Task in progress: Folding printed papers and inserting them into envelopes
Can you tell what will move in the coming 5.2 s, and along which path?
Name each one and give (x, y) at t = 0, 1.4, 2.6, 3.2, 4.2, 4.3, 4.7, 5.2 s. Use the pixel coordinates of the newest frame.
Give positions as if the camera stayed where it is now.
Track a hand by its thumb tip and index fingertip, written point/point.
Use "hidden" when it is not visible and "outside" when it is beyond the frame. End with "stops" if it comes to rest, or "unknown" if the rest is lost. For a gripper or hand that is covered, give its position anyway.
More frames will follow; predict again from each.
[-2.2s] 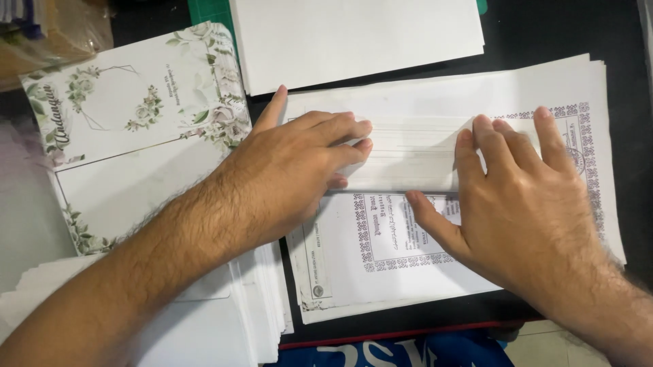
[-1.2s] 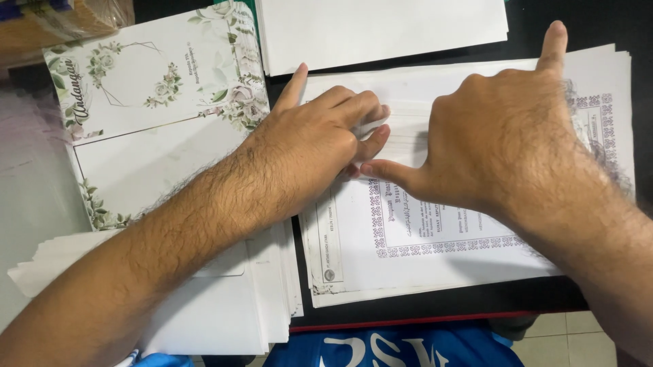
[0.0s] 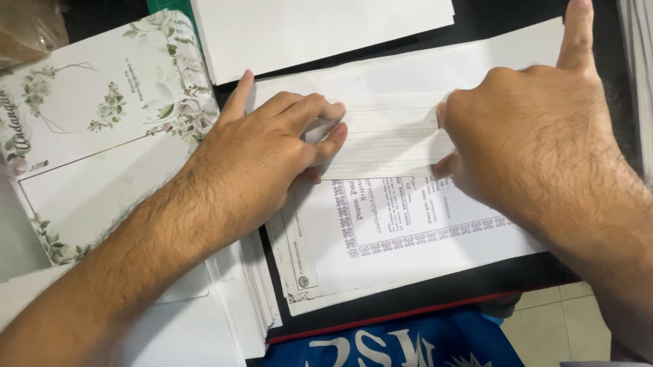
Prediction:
left hand: (322, 158)/(339, 160) (324, 171)/(338, 118) (310, 169)/(333, 115) (305, 165)/(315, 103) (310, 177)/(319, 105) (310, 173)/(317, 107) (308, 171)/(317, 105) (314, 172)/(308, 126)
right hand: (437, 172)/(467, 139) (488, 163)/(455, 108) (482, 150)/(485, 80) (526, 148)/(542, 81) (404, 163)/(387, 96) (430, 162)/(418, 96) (526, 168)/(525, 99) (292, 327)/(240, 329)

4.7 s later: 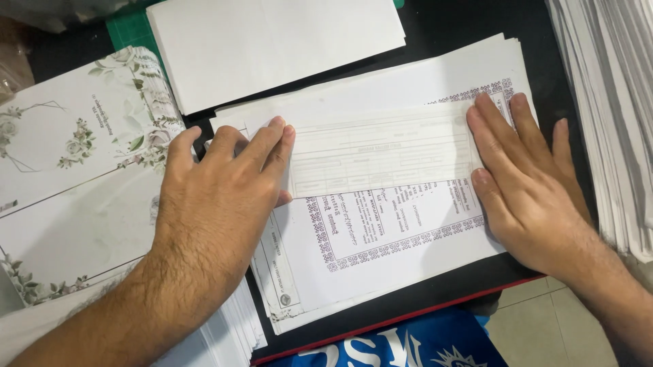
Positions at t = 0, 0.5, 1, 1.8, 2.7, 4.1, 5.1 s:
folded white printed form: (382, 151) (373, 159) (362, 159) (370, 162) (371, 172) (449, 191) (473, 217)
white peel-and-seal envelope: (278, 43) (278, 43) (278, 43) (278, 43) (268, 87) (290, 116) (331, 156)
left hand: (280, 191)/(283, 128) (287, 191)/(277, 148) (272, 177)/(284, 159) (278, 109)/(275, 35) (207, 50)/outside (219, 72)/(250, 51) (281, 88)/(316, 81)
right hand: (480, 174)/(474, 110) (270, 348)/(215, 356) (242, 345)/(186, 357) (378, 255)/(339, 214) (406, 218)/(394, 140) (467, 242)/(459, 195) (512, 227)/(487, 197)

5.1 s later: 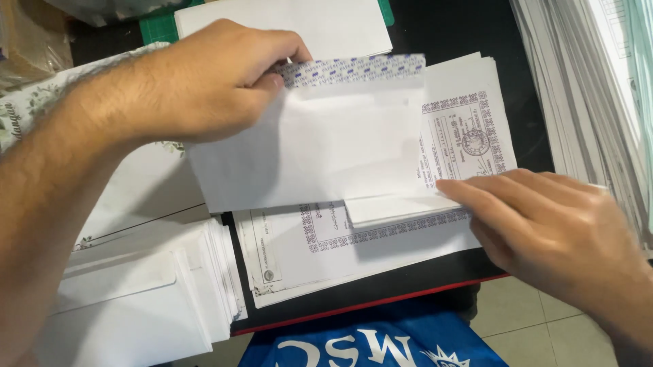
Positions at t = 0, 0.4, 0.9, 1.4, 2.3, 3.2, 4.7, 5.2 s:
folded white printed form: (434, 204) (531, 216) (454, 188) (440, 176) (393, 173) (347, 149) hidden hidden
white peel-and-seal envelope: (308, 138) (339, 224) (350, 225) (342, 221) (337, 223) (347, 193) (374, 198) (183, 311)
left hand: (269, 75)/(302, 76) (326, 144)/(384, 100) (358, 266)/(359, 186) (342, 234)/(383, 208) (397, 229)/(391, 230) (401, 212)/(399, 208) (377, 258)/(409, 171) outside/(65, 318)
right hand: (473, 220)/(448, 189) (565, 206)/(553, 195) (481, 176)/(476, 151) (461, 164)/(454, 154) (426, 177)/(414, 138) (404, 197)/(399, 178) (472, 198)/(471, 182) (359, 285)/(338, 199)

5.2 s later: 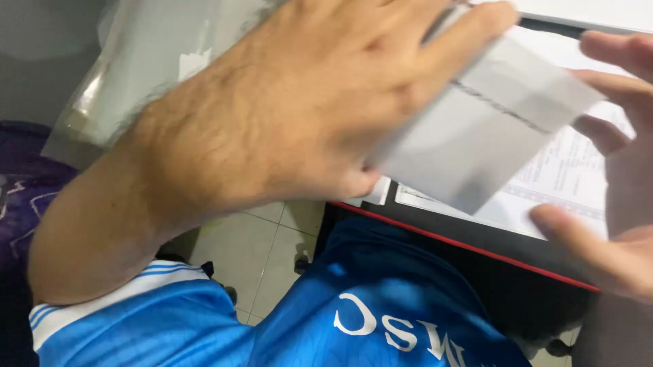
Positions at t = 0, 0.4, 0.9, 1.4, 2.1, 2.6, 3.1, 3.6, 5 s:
white peel-and-seal envelope: (454, 112) (288, 125) (293, 124) (293, 114) (304, 116) (302, 124) (294, 121) stops
certificate with purple ornamental border: (566, 168) (566, 168) (566, 168) (566, 168) (566, 168) (566, 168) (566, 168) (566, 168) (536, 212)
left hand: (367, 181)/(455, 24) (281, 199)/(279, 27) (216, 159)/(222, 31) (281, 151)/(242, 26) (300, 102)/(293, 34) (301, 90)/(305, 33) (339, 79)/(344, 14) (545, 259)/(605, 178) (577, 191)/(549, 132)
right hand: (543, 210)/(599, 110) (326, 203)/(315, 115) (320, 195)/(316, 98) (317, 185)/(309, 102) (286, 185)/(299, 94) (336, 195)/(326, 131) (431, 239)/(435, 187) (646, 216)/outside outside

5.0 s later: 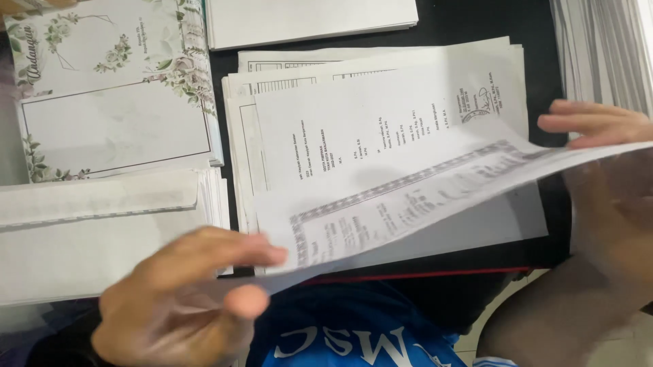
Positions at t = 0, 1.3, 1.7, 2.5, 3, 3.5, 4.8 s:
certificate with purple ornamental border: (418, 204) (376, 212) (397, 234) (401, 275) (396, 272) (396, 270) (451, 227)
left hand: (272, 315)/(261, 235) (344, 224)/(319, 151) (356, 231)/(357, 189) (375, 243)/(385, 197) (366, 231)/(380, 187) (364, 231)/(377, 187) (343, 207)/(345, 181)
right hand: (584, 175)/(577, 140) (384, 254)/(384, 165) (412, 230)/(440, 127) (434, 203)/(434, 169) (422, 194)/(427, 155) (422, 193)/(425, 158) (539, 151)/(547, 128)

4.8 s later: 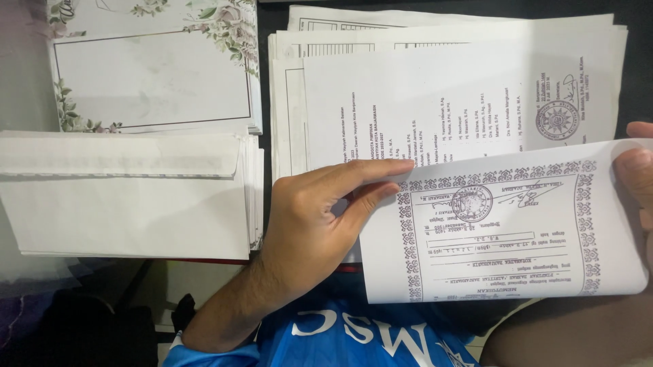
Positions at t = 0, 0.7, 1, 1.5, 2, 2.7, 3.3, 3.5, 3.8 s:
certificate with purple ornamental border: (495, 226) (482, 229) (474, 232) (481, 213) (466, 172) (456, 155) (441, 144) stops
left hand: (397, 193)/(404, 165) (389, 181)/(399, 157) (388, 171)/(399, 155) (359, 155)/(390, 134) (362, 145)/(391, 129) (355, 153)/(382, 114) (400, 203)/(400, 127) (407, 211)/(406, 137) (414, 220)/(405, 136)
right hand: (621, 154)/(631, 128) (582, 161)/(598, 151) (578, 181)/(572, 158) (585, 141)/(550, 134) (521, 81)/(498, 89) (494, 60)/(478, 69) (441, 149)/(470, 78) (422, 162)/(467, 69) (417, 168)/(464, 59)

